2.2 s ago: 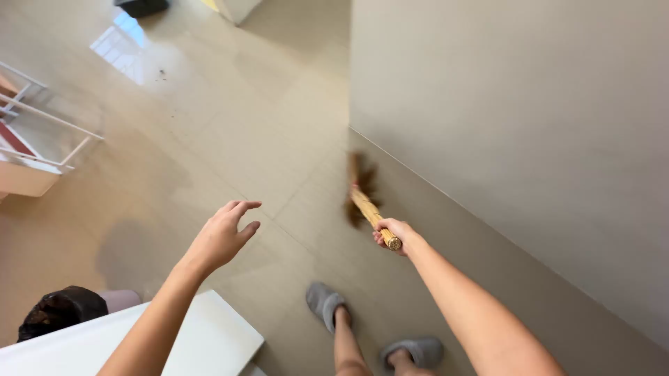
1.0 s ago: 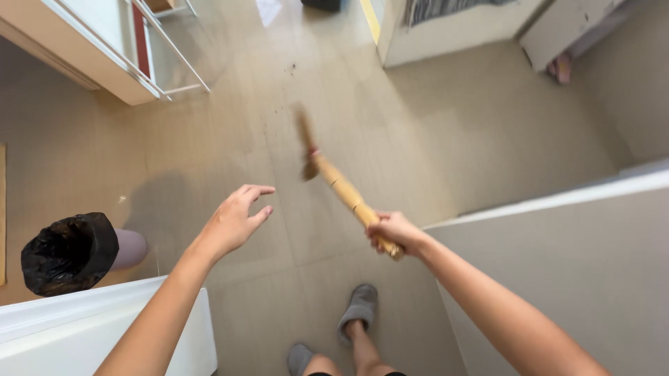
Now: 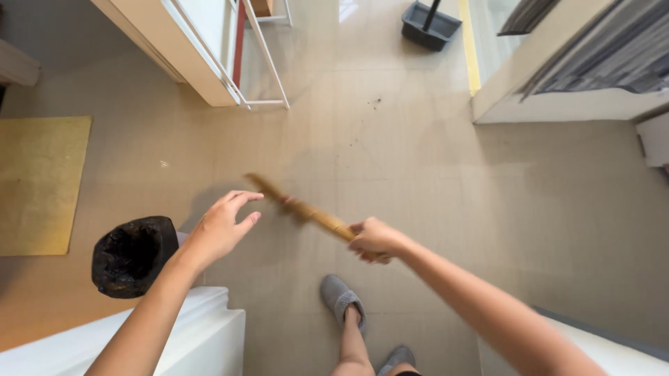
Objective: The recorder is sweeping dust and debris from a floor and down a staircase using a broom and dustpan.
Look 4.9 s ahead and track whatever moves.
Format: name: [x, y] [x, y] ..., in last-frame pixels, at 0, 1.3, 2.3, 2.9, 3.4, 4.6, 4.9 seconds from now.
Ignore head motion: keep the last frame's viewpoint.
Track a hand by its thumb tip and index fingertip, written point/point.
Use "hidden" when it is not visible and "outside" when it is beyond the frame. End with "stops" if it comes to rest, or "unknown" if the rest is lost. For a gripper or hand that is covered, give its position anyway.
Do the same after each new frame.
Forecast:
straw broom: [310, 213] [372, 126] outside outside outside outside outside
dark gray long-handled dustpan: [430, 26] [430, 26] [430, 26] [430, 26] [437, 26] [345, 110] [327, 151]
left hand: [258, 215]/[259, 198] [326, 82]/[327, 75] outside outside outside outside [339, 56]/[325, 58]
right hand: [351, 247]/[350, 231] [407, 143]/[404, 139] outside/[540, 10] outside/[519, 4] outside/[507, 0] outside outside

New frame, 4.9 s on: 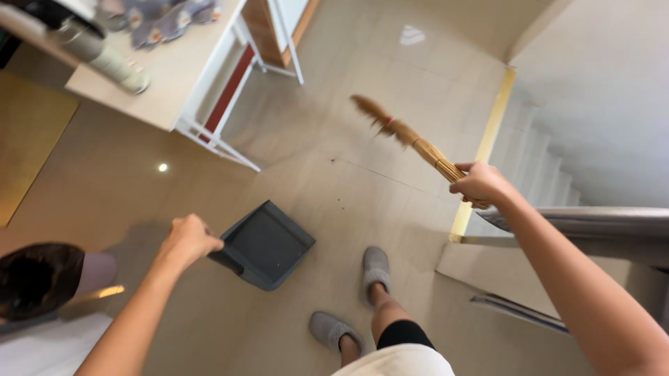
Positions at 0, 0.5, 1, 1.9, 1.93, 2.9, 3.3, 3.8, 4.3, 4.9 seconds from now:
straw broom: [408, 137] [324, 159] [293, 151] [311, 199] [313, 198] [367, 235] [296, 297] [305, 292] [346, 295] [282, 350]
dark gray long-handled dustpan: [261, 247] [254, 289] [251, 285] [248, 279] [251, 280] [266, 279] [266, 280] [258, 297] [258, 295] [254, 305]
left hand: [219, 246]/[208, 238] [180, 341]/[168, 334] [182, 334]/[170, 325] [172, 337]/[172, 324] [174, 338]/[175, 325] [203, 334]/[206, 333] [184, 347]/[188, 342] [178, 359]/[181, 358] [167, 368]/[171, 368] outside
right hand: [453, 192]/[455, 171] [352, 195]/[351, 182] [349, 177]/[341, 159] [383, 234]/[374, 212] [379, 237]/[372, 214] [391, 276]/[396, 270] [363, 354]/[367, 326] [349, 351]/[354, 324] outside/[401, 342] outside/[339, 375]

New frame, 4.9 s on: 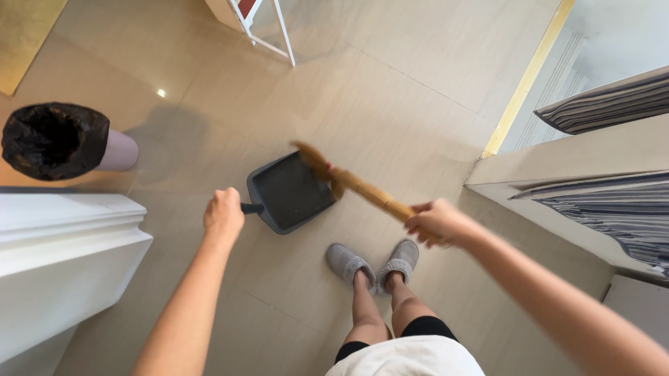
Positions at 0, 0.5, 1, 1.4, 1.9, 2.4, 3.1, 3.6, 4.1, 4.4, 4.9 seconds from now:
straw broom: [355, 184] [341, 155] [338, 144] [321, 198] [296, 133] outside outside outside outside outside outside
dark gray long-handled dustpan: [289, 192] [270, 211] [264, 221] [268, 230] [266, 211] [146, 124] outside outside outside outside outside
left hand: [232, 206]/[234, 206] [223, 236]/[226, 236] [221, 260]/[220, 256] [221, 288]/[222, 288] [189, 289]/[187, 286] [121, 298]/[106, 293] [42, 237]/[42, 248] [29, 236]/[25, 245] [19, 243]/[21, 251] [10, 244]/[11, 252] [8, 247]/[6, 256]
right hand: [410, 224]/[410, 212] [378, 199]/[381, 181] [414, 193]/[409, 169] [378, 218]/[373, 205] [403, 166]/[392, 137] outside outside [84, 6]/outside [58, 27]/[65, 2] [58, 41]/[65, 15] [60, 44]/[68, 17]

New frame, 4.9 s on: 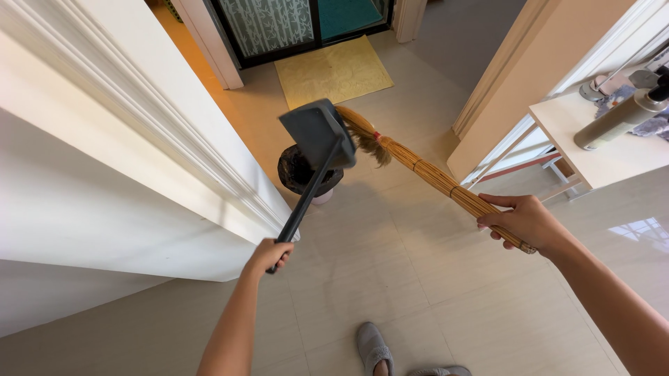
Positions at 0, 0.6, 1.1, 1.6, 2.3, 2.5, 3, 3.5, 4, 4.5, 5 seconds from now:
straw broom: [416, 164] [416, 170] [419, 172] [424, 180] [471, 191] [466, 203] [390, 197] [356, 225] [375, 249] [363, 231] [356, 286]
dark gray long-handled dustpan: [319, 136] [318, 147] [314, 144] [326, 145] [407, 189] [396, 244] [307, 300] [288, 306] [294, 308] [295, 315] [275, 353]
left hand: [291, 247]/[287, 252] [288, 248]/[282, 252] [293, 241]/[287, 245] [298, 239]/[294, 244] [308, 261]/[293, 263] [323, 284]/[298, 282] [262, 354]/[256, 347] [234, 365]/[233, 366] [239, 370]/[237, 369] outside outside
right hand: [479, 219]/[478, 199] [483, 229]/[480, 207] [485, 232]/[484, 209] [490, 240]/[488, 216] [519, 232]/[516, 216] [511, 242]/[509, 228] [414, 235]/[413, 220] [413, 251]/[403, 240] [411, 258]/[409, 253] [407, 256]/[401, 244] [414, 304]/[398, 296]

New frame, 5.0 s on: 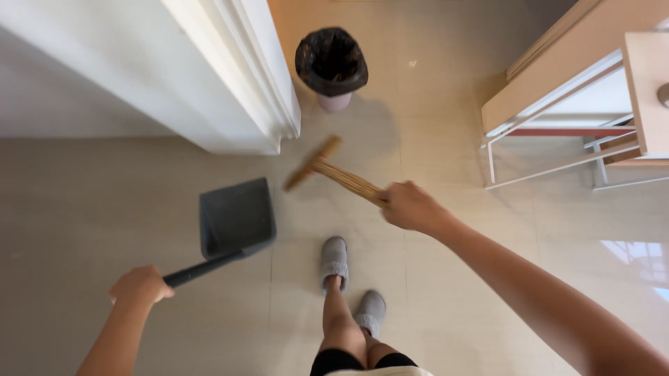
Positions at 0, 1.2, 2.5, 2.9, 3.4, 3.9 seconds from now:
straw broom: [334, 173] [292, 292] [468, 263] [482, 264] [479, 282] [416, 312]
dark gray long-handled dustpan: [237, 220] [208, 268] [361, 260] [364, 261] [361, 266] [340, 281]
left hand: [171, 294]/[156, 289] [147, 343]/[137, 344] [301, 283]/[300, 278] [304, 287]/[305, 279] [293, 289]/[293, 282] [273, 293]/[277, 284]
right hand: [389, 209]/[375, 198] [354, 329]/[337, 314] [537, 335]/[537, 320] [505, 347]/[512, 327] outside/[549, 374] outside

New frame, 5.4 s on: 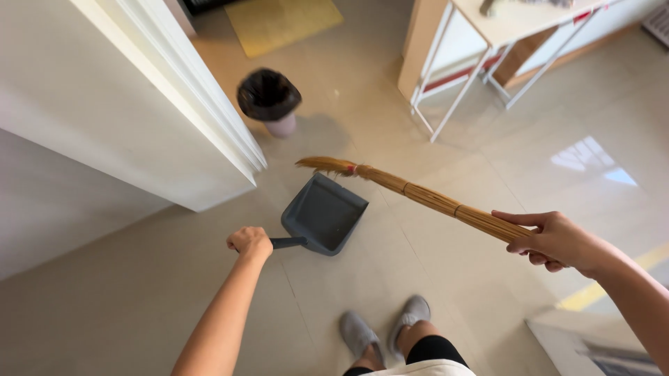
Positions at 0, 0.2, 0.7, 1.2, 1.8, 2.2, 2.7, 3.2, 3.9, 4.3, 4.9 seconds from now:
straw broom: [399, 186] [393, 147] [338, 3] outside outside outside [297, 0] outside outside outside outside
dark gray long-handled dustpan: [323, 215] [313, 179] [292, 68] [291, 38] [279, 27] [280, 31] [282, 32] [277, 22] [273, 2] [273, 1] [258, 1]
left hand: [257, 249]/[253, 246] [235, 219]/[239, 218] [246, 135]/[235, 140] [266, 115]/[261, 119] [253, 109]/[250, 113] [255, 110]/[253, 114] [257, 111]/[254, 115] [256, 106]/[254, 113] [258, 84]/[254, 98] [259, 79]/[257, 94] [246, 78]/[245, 93]
right hand: [510, 247]/[494, 217] [496, 207]/[485, 180] [421, 48]/[413, 29] [388, 19]/outside [375, 14]/[357, 0] [381, 17]/[364, 0] [386, 15]/outside outside outside outside [399, 7]/outside

